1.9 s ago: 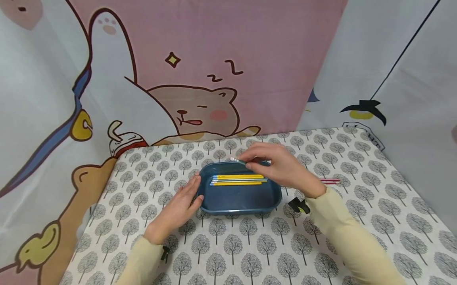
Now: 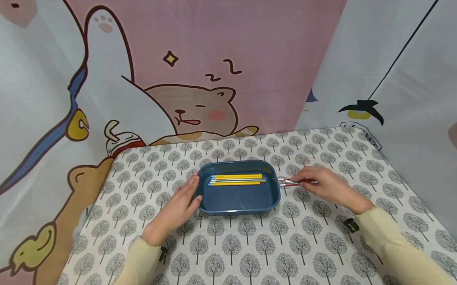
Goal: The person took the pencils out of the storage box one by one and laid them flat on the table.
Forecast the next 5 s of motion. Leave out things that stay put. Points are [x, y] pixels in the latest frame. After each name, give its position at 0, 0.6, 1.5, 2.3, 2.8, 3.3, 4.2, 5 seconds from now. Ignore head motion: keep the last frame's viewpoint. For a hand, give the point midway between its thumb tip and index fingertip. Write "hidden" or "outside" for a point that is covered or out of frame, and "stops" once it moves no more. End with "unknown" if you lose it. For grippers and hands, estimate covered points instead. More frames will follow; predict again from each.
teal pencil with white eraser: [289, 181] [291, 187] [290, 189] [290, 190] [290, 190] [291, 192] [328, 193] [328, 193]
right hand: [302, 184] [301, 188] [297, 190] [296, 190] [295, 192] [294, 193] [294, 177] [256, 169]

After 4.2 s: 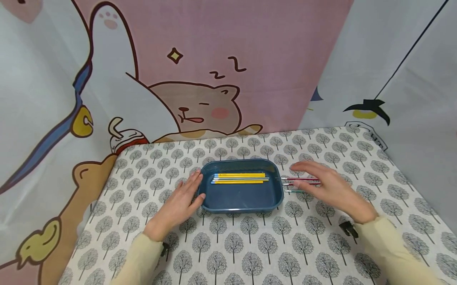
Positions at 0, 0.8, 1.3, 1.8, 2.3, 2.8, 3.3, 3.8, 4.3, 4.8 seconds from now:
yellow pencil with blue cap: [237, 182] [237, 182] [237, 182] [237, 182] [237, 182] [237, 182] [237, 182] [221, 185] [222, 187] [223, 190]
right hand: [298, 177] [259, 168] [235, 169] [220, 165] [216, 165] [219, 173] [221, 180] [223, 185] [226, 187] [226, 191]

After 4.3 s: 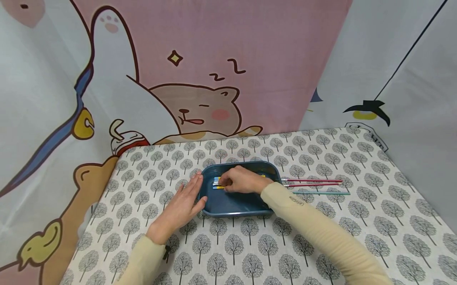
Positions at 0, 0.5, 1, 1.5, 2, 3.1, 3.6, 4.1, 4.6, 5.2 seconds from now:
yellow pencil with blue cap: [221, 188] [222, 191] [222, 194] [223, 194] [223, 189] [223, 171] [232, 169] [254, 167] [278, 166] [292, 172]
right hand: [226, 188] [226, 192] [228, 194] [229, 194] [226, 188] [228, 168] [241, 166] [261, 168] [284, 168] [300, 175]

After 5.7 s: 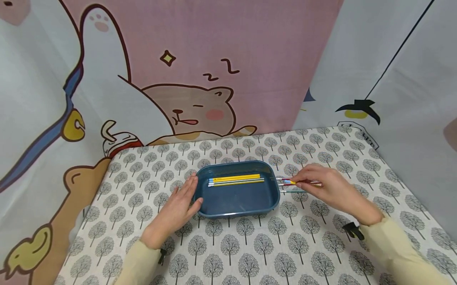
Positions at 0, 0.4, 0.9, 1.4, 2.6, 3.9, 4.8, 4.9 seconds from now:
yellow pencil with blue cap: [293, 183] [295, 190] [294, 194] [292, 197] [292, 199] [328, 206] stops
right hand: [301, 186] [302, 191] [299, 194] [297, 197] [296, 200] [297, 188] [270, 170] [264, 169]

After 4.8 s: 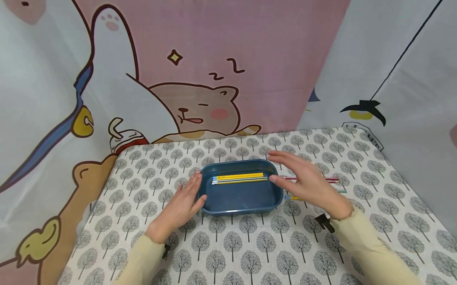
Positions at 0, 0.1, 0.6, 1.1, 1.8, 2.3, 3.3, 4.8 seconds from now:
yellow pencil with white eraser: [238, 180] [238, 180] [238, 180] [238, 180] [238, 180] [238, 180] [218, 182] [221, 189]
right hand: [274, 168] [268, 167] [240, 161] [223, 161] [217, 173] [218, 178] [223, 185] [227, 191]

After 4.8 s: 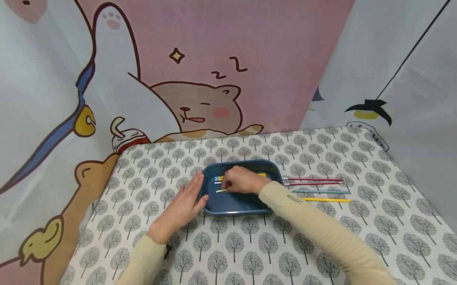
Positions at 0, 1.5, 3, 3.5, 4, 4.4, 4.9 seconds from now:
yellow pencil with white eraser: [224, 191] [223, 174] [238, 168] [251, 166] [266, 168] [277, 171] [290, 178]
right hand: [229, 192] [227, 174] [238, 165] [252, 165] [269, 168] [282, 172] [296, 180]

